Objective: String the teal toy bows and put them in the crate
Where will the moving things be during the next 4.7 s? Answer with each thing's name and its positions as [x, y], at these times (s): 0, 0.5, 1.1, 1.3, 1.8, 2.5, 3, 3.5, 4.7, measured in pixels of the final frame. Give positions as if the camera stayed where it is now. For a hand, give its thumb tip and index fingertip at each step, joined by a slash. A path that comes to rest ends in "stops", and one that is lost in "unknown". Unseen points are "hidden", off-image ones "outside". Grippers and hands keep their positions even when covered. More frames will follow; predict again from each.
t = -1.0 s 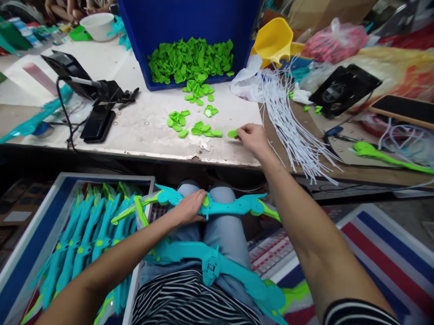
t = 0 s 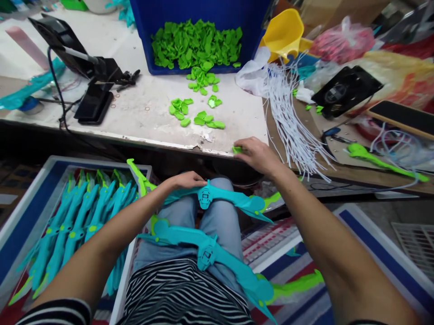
teal and green toy bow: [207, 251] [207, 251] [207, 251] [207, 251] [207, 251] [205, 257] [201, 251] [199, 254] [204, 254]
green plastic cap: [237, 150] [205, 196] [203, 198] hidden hidden hidden hidden hidden hidden
green plastic cap: [220, 125] [220, 125] [220, 125] [220, 125] [222, 125] [238, 143] [236, 165] [200, 253] [206, 252]
left hand: [208, 184]/[205, 189] [209, 187]/[205, 191] [207, 197]/[204, 189] [202, 198]/[207, 189] [202, 243]/[199, 226] [199, 253]/[197, 240] [191, 264]/[196, 249] [207, 237]/[200, 244] [205, 278]/[210, 242]
right hand: [232, 157]/[229, 153] [202, 202]/[201, 198] [200, 199]/[205, 180] [209, 193]/[207, 182] [223, 130]/[219, 120] [231, 142]/[236, 142] [233, 169]/[234, 164] [202, 262]/[196, 257] [213, 144]/[210, 141]

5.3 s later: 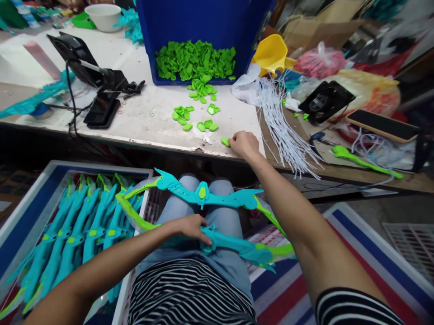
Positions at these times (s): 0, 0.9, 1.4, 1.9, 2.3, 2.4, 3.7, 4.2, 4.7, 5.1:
green plastic cap: [226, 142] [206, 242] [205, 243] [201, 242] [202, 241] [202, 242] [203, 247] [202, 247] [202, 249] [202, 251]
left hand: [211, 246]/[201, 237] [211, 231]/[204, 235] [211, 241]/[200, 236] [208, 244]/[201, 234] [206, 243]/[200, 233] [207, 244]/[199, 232] [201, 252]/[201, 238] [201, 248]/[199, 240] [206, 248]/[200, 241] [206, 248]/[199, 239]
right hand: [232, 138]/[231, 139] [203, 251]/[202, 242] [201, 246]/[206, 234] [197, 246]/[203, 218] [198, 243]/[202, 215] [196, 244]/[202, 214] [200, 253]/[201, 241] [200, 254]/[200, 239] [201, 247]/[203, 224] [199, 255]/[202, 223]

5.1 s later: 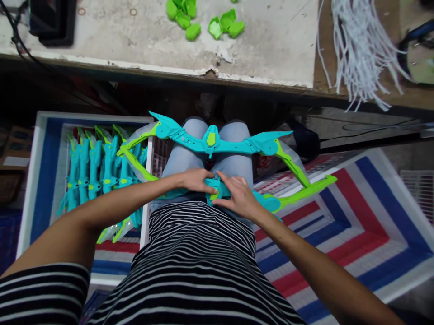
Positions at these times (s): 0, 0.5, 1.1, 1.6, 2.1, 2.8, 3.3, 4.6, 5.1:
teal and green toy bow: [214, 190] [217, 203] [207, 175] [206, 173] [203, 188] [198, 181] [201, 181] [194, 183] [205, 193]
white bowstring: hidden hidden hidden hidden [329, 165] [312, 166] [301, 170] [233, 210] [238, 207]
white bowstring: hidden hidden hidden hidden [358, 143] [346, 150] [334, 155] [325, 159] [365, 154]
left hand: [218, 193]/[211, 185] [212, 209]/[213, 194] [215, 177]/[222, 154] [216, 156]/[217, 136] [248, 182]/[248, 170] [284, 207]/[288, 207] [297, 209]/[301, 213] [162, 211]/[153, 209] [235, 190]/[231, 190]
right hand: [210, 198]/[213, 171] [220, 212]/[215, 192] [368, 87]/[360, 89] [366, 99]/[364, 100] [353, 212]/[346, 213] [335, 214]/[328, 214] [325, 213]/[317, 211] [319, 217]/[313, 218] [342, 175]/[337, 176]

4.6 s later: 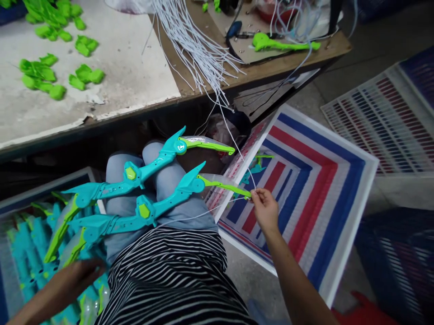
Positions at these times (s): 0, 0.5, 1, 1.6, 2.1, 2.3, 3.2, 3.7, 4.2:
teal and green toy bow: [132, 175] [132, 175] [132, 175] [134, 174] [136, 173] [131, 174] [147, 159] [143, 163] [143, 163]
teal and green toy bow: [144, 212] [152, 218] [146, 214] stops
white bowstring: [234, 140] [244, 129] [238, 131] [215, 161] [139, 177] [151, 182] [104, 198] [94, 194] [88, 198]
left hand: [110, 263]/[104, 265] [170, 204]/[173, 203] [214, 161]/[218, 159] [196, 162]/[195, 167] [6, 197]/[7, 212] [39, 198]/[62, 198] outside/[21, 216] outside/[8, 209] outside
right hand: [252, 189]/[253, 191] [240, 151]/[241, 152] [234, 151]/[233, 154] [230, 159]/[236, 145] [228, 158]/[234, 143] [221, 152]/[224, 141] [128, 172]/[121, 169] [126, 172]/[125, 167] [126, 173]/[125, 168]

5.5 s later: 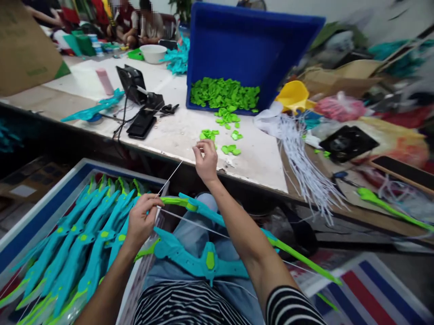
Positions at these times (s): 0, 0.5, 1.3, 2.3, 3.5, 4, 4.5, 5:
teal and green toy bow: [210, 262] [210, 262] [210, 262] [210, 262] [212, 255] [220, 292] stops
white bowstring: hidden hidden hidden hidden hidden [195, 324] [176, 295] [176, 296]
white bowstring: [227, 239] [241, 233] [230, 239] [237, 251] [147, 239] stops
left hand: [157, 201]/[161, 202] [152, 190]/[151, 189] [158, 185]/[156, 189] [168, 199]/[165, 199] [159, 282]/[157, 292] [146, 282]/[154, 270] [123, 244]/[126, 246] [121, 241]/[125, 243]
right hand: [189, 150]/[187, 155] [157, 199]/[159, 201] [160, 190]/[152, 184] [171, 195]/[168, 200] [146, 253]/[136, 245] [150, 262]/[144, 242] [155, 262]/[149, 242] [154, 261]/[149, 242]

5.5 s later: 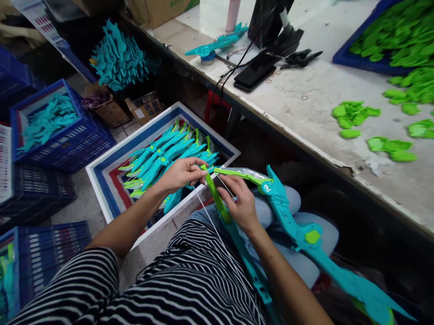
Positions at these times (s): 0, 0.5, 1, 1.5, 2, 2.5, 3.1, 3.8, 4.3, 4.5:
teal and green toy bow: [311, 238] [311, 238] [311, 238] [311, 238] [311, 238] [311, 238] [311, 238] [301, 239] [333, 241] [395, 254]
teal and green toy bow: [258, 282] [260, 281] [218, 188] [216, 183] [233, 252] [196, 226] [242, 264] [264, 279] stops
white bowstring: [222, 244] [230, 247] [232, 257] [234, 247] [242, 252] [228, 259] [215, 265] [242, 313] stops
white bowstring: [227, 187] [227, 187] [227, 187] [227, 187] [227, 187] [227, 187] [227, 187] [227, 187] [317, 272] [378, 308]
left hand: [210, 172]/[209, 169] [212, 172]/[209, 170] [210, 160]/[210, 164] [218, 162]/[215, 166] [218, 162]/[220, 168] [215, 168]/[222, 167] [191, 188]/[193, 192] [273, 191]/[286, 184] [275, 188]/[281, 172] [307, 179]/[310, 150]
right hand: [218, 188]/[215, 177] [250, 149]/[249, 157] [206, 174]/[205, 177] [218, 162]/[215, 164] [220, 166]/[216, 161] [212, 165]/[206, 164] [217, 193]/[214, 195] [338, 285]/[345, 287] [384, 293]/outside outside

